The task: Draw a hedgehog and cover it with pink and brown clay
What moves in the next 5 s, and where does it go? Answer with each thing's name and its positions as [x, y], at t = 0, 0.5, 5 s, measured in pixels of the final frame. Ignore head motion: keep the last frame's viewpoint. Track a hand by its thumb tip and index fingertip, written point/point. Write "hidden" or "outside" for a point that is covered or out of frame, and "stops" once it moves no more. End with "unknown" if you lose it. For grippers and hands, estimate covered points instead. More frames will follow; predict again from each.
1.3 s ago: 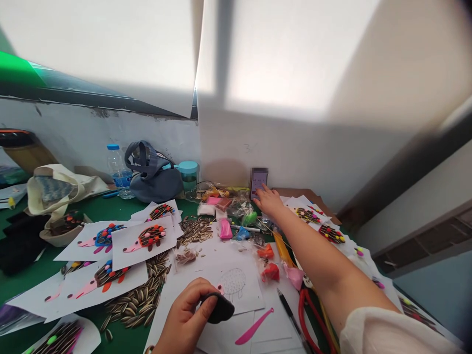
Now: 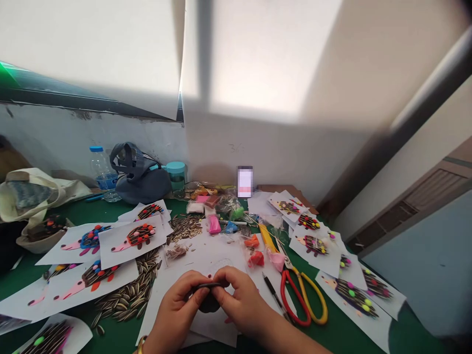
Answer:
left hand: [207, 289]/[212, 286] [211, 287]/[210, 288] [208, 297]/[208, 276]
right hand: [214, 290]/[211, 288] [216, 299]/[217, 278] [218, 300]/[215, 296]

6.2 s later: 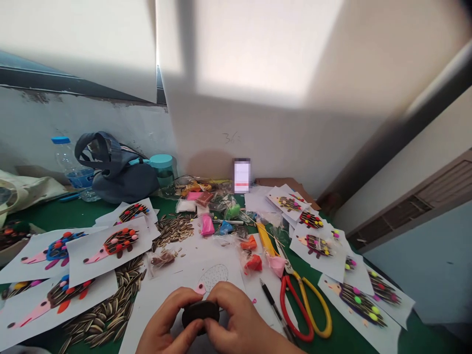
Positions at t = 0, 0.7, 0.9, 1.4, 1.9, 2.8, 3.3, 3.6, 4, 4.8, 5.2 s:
dark brown clay disc: [201, 315] [200, 315] [199, 314] [193, 314] [198, 319] [197, 319] [199, 321] [202, 318] [202, 318] [204, 301] [201, 306]
left hand: [198, 318]/[200, 300] [197, 316]/[201, 303] [196, 313]/[200, 308] [191, 317]/[198, 310] [198, 320]/[204, 307] [195, 319]/[203, 312] [195, 319]/[202, 314] [198, 319]/[204, 293] [198, 323]/[204, 309] [198, 308]/[195, 282] [196, 307]/[198, 290]
right hand: [208, 324]/[208, 321] [210, 322]/[205, 322] [207, 326]/[199, 307] [202, 315]/[197, 312] [204, 320]/[199, 319] [204, 319]/[202, 319] [200, 326]/[202, 315] [203, 321]/[201, 321] [199, 325]/[194, 319] [205, 307]/[208, 303] [208, 303]/[201, 303]

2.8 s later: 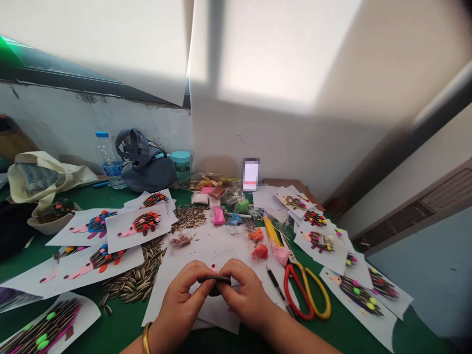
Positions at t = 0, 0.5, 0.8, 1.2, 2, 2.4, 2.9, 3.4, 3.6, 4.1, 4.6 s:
dark brown clay disc: [214, 283] [215, 285] [218, 284] [218, 283] [218, 273] [216, 275] [217, 268] [215, 273] [211, 275] [209, 273] [207, 272]
red and yellow scissors: [300, 278] [300, 278] [300, 278] [300, 278] [300, 278] [300, 278] [300, 278] [296, 275] [294, 273] [319, 296] [307, 317]
left hand: [213, 281]/[219, 278] [213, 281]/[219, 279] [215, 282]/[219, 263] [216, 286]/[220, 276] [214, 276]/[211, 257] [213, 274]/[213, 263] [216, 278]/[217, 265] [214, 276]/[216, 266] [211, 274]/[214, 266] [212, 276]/[215, 260] [209, 271]/[211, 262]
right hand: [220, 284]/[218, 285] [216, 291]/[217, 283] [218, 287]/[216, 287] [215, 289]/[211, 284] [219, 276]/[221, 275] [222, 273]/[216, 274] [223, 275]/[218, 266] [302, 285]/[301, 267] [303, 288]/[298, 264] [326, 309]/[316, 279] [304, 344]/[283, 313]

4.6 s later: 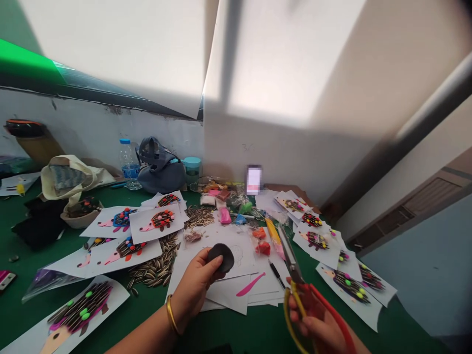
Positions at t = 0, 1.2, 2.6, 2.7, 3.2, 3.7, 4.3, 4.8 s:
dark brown clay disc: [221, 259] [223, 265] [220, 254] [220, 254] [222, 255] [229, 255] [233, 255] [235, 253]
red and yellow scissors: [304, 295] [259, 298] [305, 286] [306, 286] [308, 284] [317, 286] stops
left hand: [223, 256]/[223, 251] [227, 265]/[228, 258] [223, 258]/[218, 248] [224, 258]/[219, 249] [224, 257]/[218, 246] [224, 259]/[219, 243] [217, 273]/[223, 249] [217, 273]/[232, 258]
right hand: [302, 315]/[284, 296] [254, 321]/[248, 278] [314, 298]/[302, 276] [318, 299]/[303, 277] [322, 286]/[304, 267] [239, 251]/[233, 248] [241, 249]/[236, 248] [243, 247]/[236, 245]

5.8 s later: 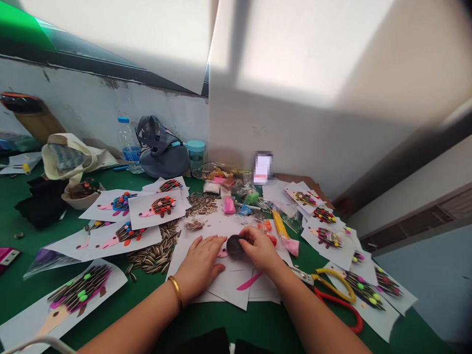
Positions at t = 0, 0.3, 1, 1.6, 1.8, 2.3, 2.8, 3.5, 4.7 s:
left hand: [218, 264]/[227, 240] [218, 264]/[228, 243] [221, 262]/[236, 254] [222, 262]/[235, 254] [222, 262]/[235, 254] [220, 265]/[238, 256] [220, 264]/[238, 256] [217, 261]/[229, 236] [217, 264]/[227, 238]
right hand: [241, 241]/[238, 237] [241, 242]/[238, 238] [260, 239]/[248, 230] [244, 251]/[242, 235] [245, 249]/[242, 234] [249, 273]/[245, 255] [239, 274]/[241, 252] [283, 256]/[278, 249] [255, 245]/[256, 249]

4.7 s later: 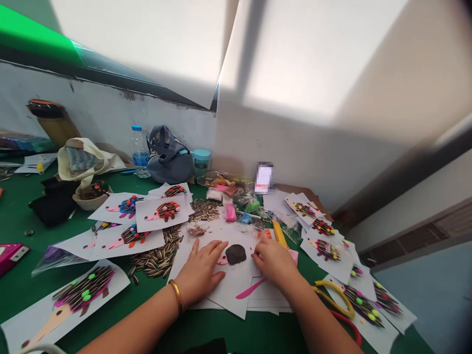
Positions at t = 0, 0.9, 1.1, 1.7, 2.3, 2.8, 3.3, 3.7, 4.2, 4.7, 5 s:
left hand: [218, 270]/[229, 244] [219, 271]/[229, 246] [218, 272]/[229, 246] [219, 271]/[229, 245] [228, 267]/[229, 240] [227, 269]/[228, 238] [225, 269]/[228, 239] [224, 268]/[227, 239] [224, 267]/[228, 239] [224, 267]/[228, 239] [225, 271]/[229, 246]
right hand: [256, 253]/[256, 257] [253, 257]/[243, 250] [251, 258]/[243, 253] [250, 255]/[241, 247] [246, 259]/[236, 244] [243, 257]/[233, 240] [237, 260]/[227, 247] [235, 263]/[225, 251] [231, 265]/[223, 253] [233, 263]/[224, 249] [245, 252]/[236, 240]

